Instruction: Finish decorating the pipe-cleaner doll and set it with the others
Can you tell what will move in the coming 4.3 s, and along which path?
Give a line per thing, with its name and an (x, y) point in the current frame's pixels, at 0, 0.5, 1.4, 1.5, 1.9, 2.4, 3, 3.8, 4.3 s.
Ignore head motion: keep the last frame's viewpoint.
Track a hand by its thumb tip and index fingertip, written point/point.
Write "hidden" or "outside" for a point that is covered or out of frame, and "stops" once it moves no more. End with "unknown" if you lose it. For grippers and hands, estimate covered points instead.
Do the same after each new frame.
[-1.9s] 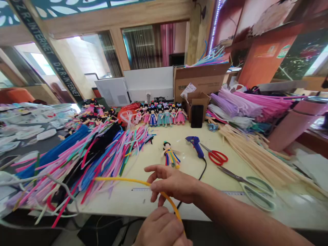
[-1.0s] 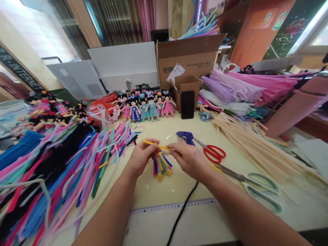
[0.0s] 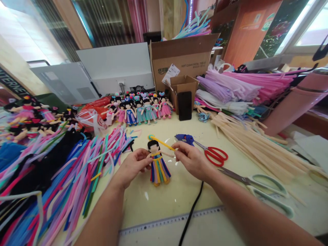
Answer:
long yellow pipe cleaner: (175, 150) (174, 157) (206, 153) (205, 153) (204, 151) (202, 152) (204, 152) (203, 179) (212, 165)
left hand: (156, 158)/(151, 158) (148, 153)/(149, 155) (161, 162)/(165, 163) (161, 164)/(163, 167) (164, 166)/(164, 168) (165, 168)/(161, 172) (165, 171)/(163, 178) (162, 156)/(157, 163) (166, 163)/(165, 166)
right hand: (175, 153)/(171, 153) (174, 157)/(171, 159) (176, 155)/(173, 160) (175, 156)/(172, 160) (171, 160)/(170, 164) (171, 161)/(170, 165) (171, 161)/(169, 163) (172, 162)/(159, 159) (175, 158)/(167, 164)

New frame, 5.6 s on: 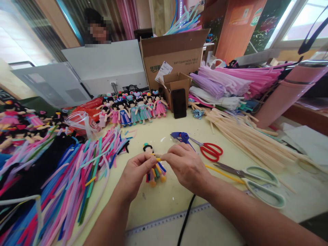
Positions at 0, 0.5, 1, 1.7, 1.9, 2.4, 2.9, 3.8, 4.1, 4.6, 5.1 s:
long yellow pipe cleaner: (207, 167) (206, 161) (209, 161) (205, 154) (205, 155) (211, 165) (212, 168) (210, 161) (207, 160) (210, 166) (223, 224)
left hand: (158, 159)/(156, 167) (165, 170)/(159, 178) (166, 167)/(160, 173) (162, 168)/(160, 174) (164, 169)/(157, 175) (161, 165)/(162, 172) (165, 166)/(161, 175) (163, 166)/(161, 169) (164, 167)/(163, 169) (156, 159)/(157, 165) (151, 164)/(150, 157)
right hand: (167, 160)/(161, 163) (167, 161)/(166, 168) (170, 156)/(167, 163) (166, 158)/(166, 162) (165, 160)/(165, 163) (164, 161)/(165, 164) (165, 160)/(169, 165) (167, 158)/(166, 162) (167, 158)/(165, 161) (167, 158)/(158, 155) (161, 163)/(149, 158)

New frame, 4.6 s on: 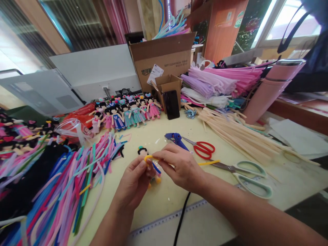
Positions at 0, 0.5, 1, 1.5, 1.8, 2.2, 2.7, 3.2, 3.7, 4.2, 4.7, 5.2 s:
long yellow pipe cleaner: (200, 165) (211, 219) (143, 177) (199, 245) outside outside outside outside outside outside outside (155, 155)
left hand: (148, 162)/(149, 167) (141, 167)/(142, 161) (137, 172)/(135, 165) (142, 179)/(141, 175) (146, 196)/(149, 195) (147, 214)/(151, 211) (146, 220)/(153, 215) (148, 223)/(153, 219) (146, 228)/(155, 219) (147, 236)/(154, 231) (146, 232)/(152, 228) (148, 217)/(146, 219)
right hand: (159, 160)/(150, 158) (153, 165)/(140, 161) (145, 184)/(141, 183) (154, 198)/(141, 188) (157, 215)/(143, 208) (158, 232)/(147, 221) (162, 245)/(150, 234) (162, 239)/(148, 231) outside/(153, 241) outside outside (172, 203)/(166, 217)

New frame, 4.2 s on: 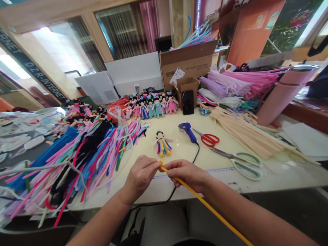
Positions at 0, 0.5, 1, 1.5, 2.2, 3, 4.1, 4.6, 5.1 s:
long yellow pipe cleaner: (205, 203) (212, 201) (169, 128) (158, 128) (160, 93) (169, 109) (171, 122) (173, 125) (173, 125)
large pale green scissors: (233, 158) (233, 158) (233, 158) (234, 157) (207, 146) (171, 140) (171, 141) (173, 143) (214, 158)
left hand: (159, 167)/(163, 165) (159, 164)/(162, 164) (161, 161)/(159, 163) (163, 158)/(162, 159) (154, 134)/(153, 135) (158, 132)/(157, 136) (163, 136)/(160, 140) (161, 135)/(159, 139) (157, 133)/(158, 136)
right hand: (167, 176)/(162, 173) (166, 171)/(167, 171) (175, 152)/(171, 160) (244, 164)/(233, 157) (204, 153)/(199, 146) (167, 146)/(165, 144) (168, 147)/(165, 148) (171, 148)/(172, 150) (216, 153)/(213, 154)

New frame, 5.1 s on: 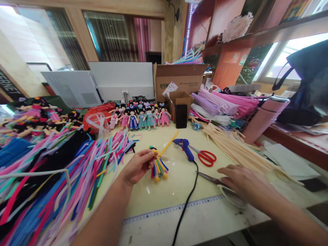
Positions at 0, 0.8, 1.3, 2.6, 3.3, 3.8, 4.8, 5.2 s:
small coiled yellow pipe-cleaner piece: (155, 153) (162, 159) (163, 157) (163, 158) (163, 152) (157, 151) (151, 149) (153, 150)
large pale green scissors: (220, 183) (227, 167) stops
left hand: (157, 153)/(156, 156) (166, 160)/(162, 163) (167, 157)/(164, 159) (168, 160)/(162, 163) (165, 153)/(162, 158) (160, 151)/(156, 155) (152, 149)/(149, 150) (153, 150)/(150, 152)
right hand: (219, 176)/(215, 176) (163, 160)/(162, 161) (163, 157)/(164, 157) (164, 160)/(161, 160) (164, 156)/(162, 151) (185, 164)/(185, 162) (177, 148)/(175, 148) (176, 148)/(174, 154)

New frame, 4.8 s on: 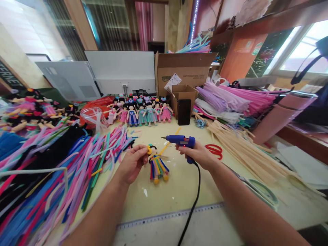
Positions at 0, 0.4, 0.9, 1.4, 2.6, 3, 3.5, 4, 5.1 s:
small coiled yellow pipe-cleaner piece: (149, 150) (151, 151) (153, 153) (161, 162) (162, 159) (164, 159) (164, 157) (165, 157) (151, 151)
blue hot glue gun: (183, 142) (183, 145) (190, 146) (190, 146) (190, 146) (190, 146) (190, 146) (190, 146) (188, 140)
left hand: (150, 150)/(147, 151) (152, 151)/(148, 153) (154, 154)/(151, 157) (164, 163)/(161, 166) (165, 158)/(160, 162) (166, 159)/(163, 164) (166, 160)/(164, 164) (167, 159)/(164, 162) (153, 150)/(150, 154)
right hand: (178, 148)/(176, 148) (177, 150)/(176, 155) (188, 143)/(189, 137) (164, 163)/(162, 165) (163, 161)/(164, 162) (166, 161)/(165, 163) (164, 162)/(164, 159) (166, 162)/(167, 154) (182, 148)/(183, 148)

